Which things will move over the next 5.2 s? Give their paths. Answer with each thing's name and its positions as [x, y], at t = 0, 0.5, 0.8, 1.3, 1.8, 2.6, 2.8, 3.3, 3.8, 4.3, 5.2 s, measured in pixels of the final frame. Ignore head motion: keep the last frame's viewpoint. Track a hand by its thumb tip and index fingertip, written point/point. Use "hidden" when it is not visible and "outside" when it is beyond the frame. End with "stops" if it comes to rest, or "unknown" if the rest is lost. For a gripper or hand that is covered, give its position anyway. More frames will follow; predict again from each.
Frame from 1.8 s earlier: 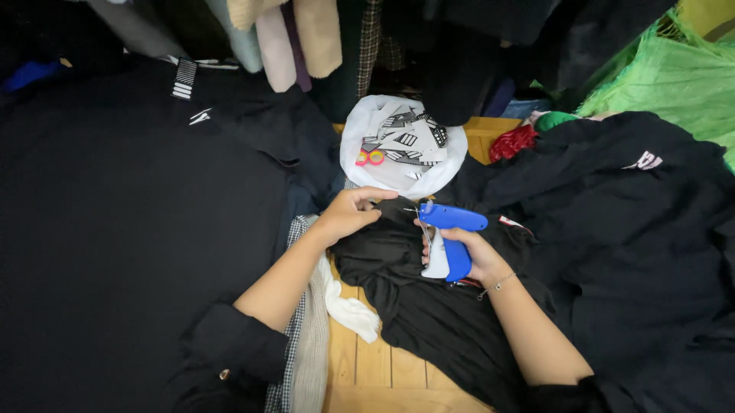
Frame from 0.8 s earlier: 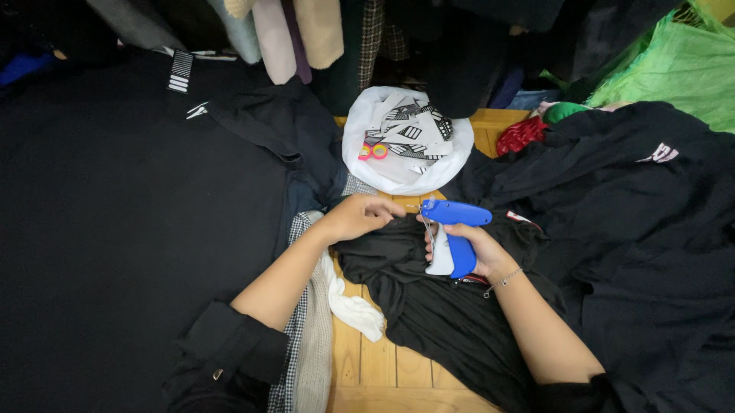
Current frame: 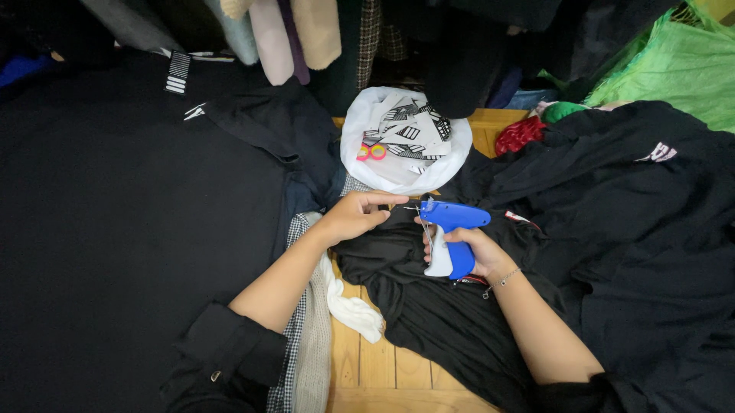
left hand: [382, 214]/[400, 199] [388, 211]/[398, 194] [384, 211]/[392, 195] [385, 215]/[400, 190] [391, 222]/[408, 199] [393, 224]/[408, 199] [393, 225]/[409, 199] [396, 227]/[409, 201] [394, 225]/[406, 197] [391, 225]/[405, 196] [385, 207]/[394, 180]

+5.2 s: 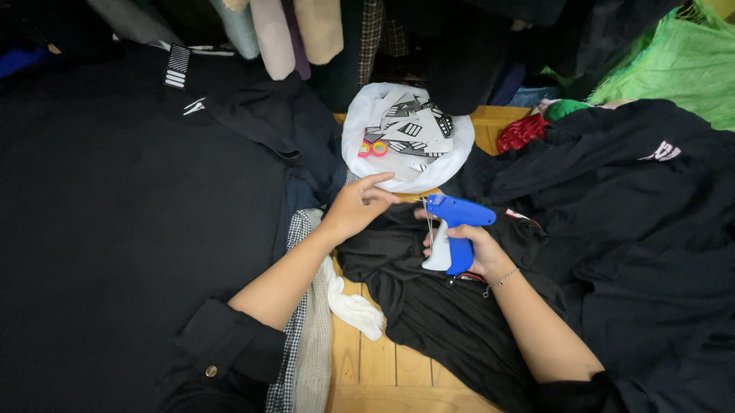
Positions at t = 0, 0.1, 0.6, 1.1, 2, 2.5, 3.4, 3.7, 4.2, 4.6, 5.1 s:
black and white striped tag: [430, 223] [427, 227] [424, 224] [433, 221] [427, 235] [422, 238] [420, 240] [422, 235] [421, 237] stops
left hand: [385, 203]/[394, 176] [394, 206]/[399, 174] [387, 211]/[391, 192] [388, 220]/[394, 219] [385, 218]/[409, 181] [388, 224]/[409, 190] [378, 224]/[412, 194] [384, 220]/[410, 194] [394, 216]/[403, 188] [391, 217]/[401, 188] [393, 222]/[406, 192]
right hand: [450, 229]/[424, 213] [445, 235]/[425, 219] [441, 232]/[432, 223] [456, 229]/[427, 206] [442, 239]/[437, 229] [439, 246]/[433, 232] stops

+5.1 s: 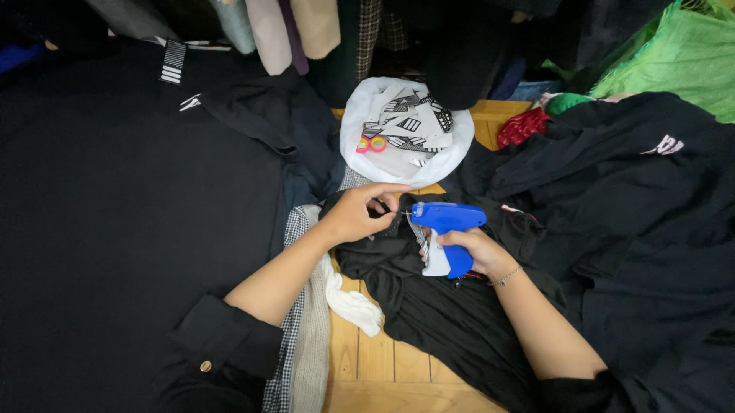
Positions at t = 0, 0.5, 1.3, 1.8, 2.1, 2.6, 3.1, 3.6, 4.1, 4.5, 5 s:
left hand: [393, 217]/[407, 187] [396, 217]/[410, 190] [402, 215]/[418, 193] [400, 211]/[417, 189] [401, 214]/[417, 191] [406, 211]/[418, 191] stops
right hand: [435, 239]/[430, 230] [432, 241]/[429, 230] [433, 240]/[428, 235] [435, 239]/[427, 232] [433, 239]/[427, 234] [437, 239]/[417, 227] [437, 237]/[420, 243] [431, 234]/[423, 246] [431, 232]/[427, 248] stops

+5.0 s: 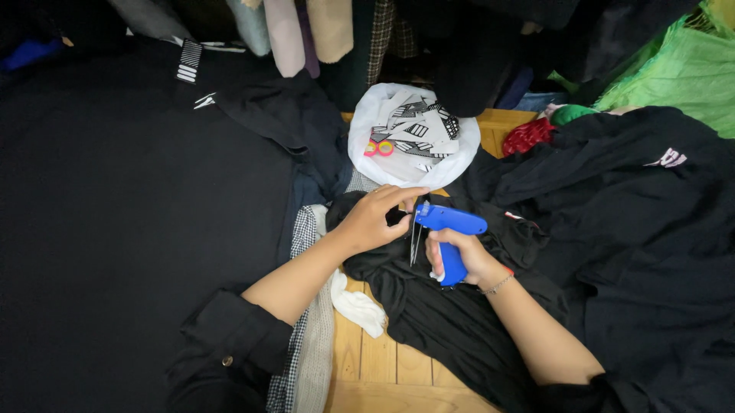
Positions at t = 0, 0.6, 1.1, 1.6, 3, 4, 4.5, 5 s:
left hand: [407, 216]/[426, 190] [407, 210]/[409, 205] [406, 207]/[406, 205] [395, 197]/[393, 195] [404, 215]/[408, 212] stops

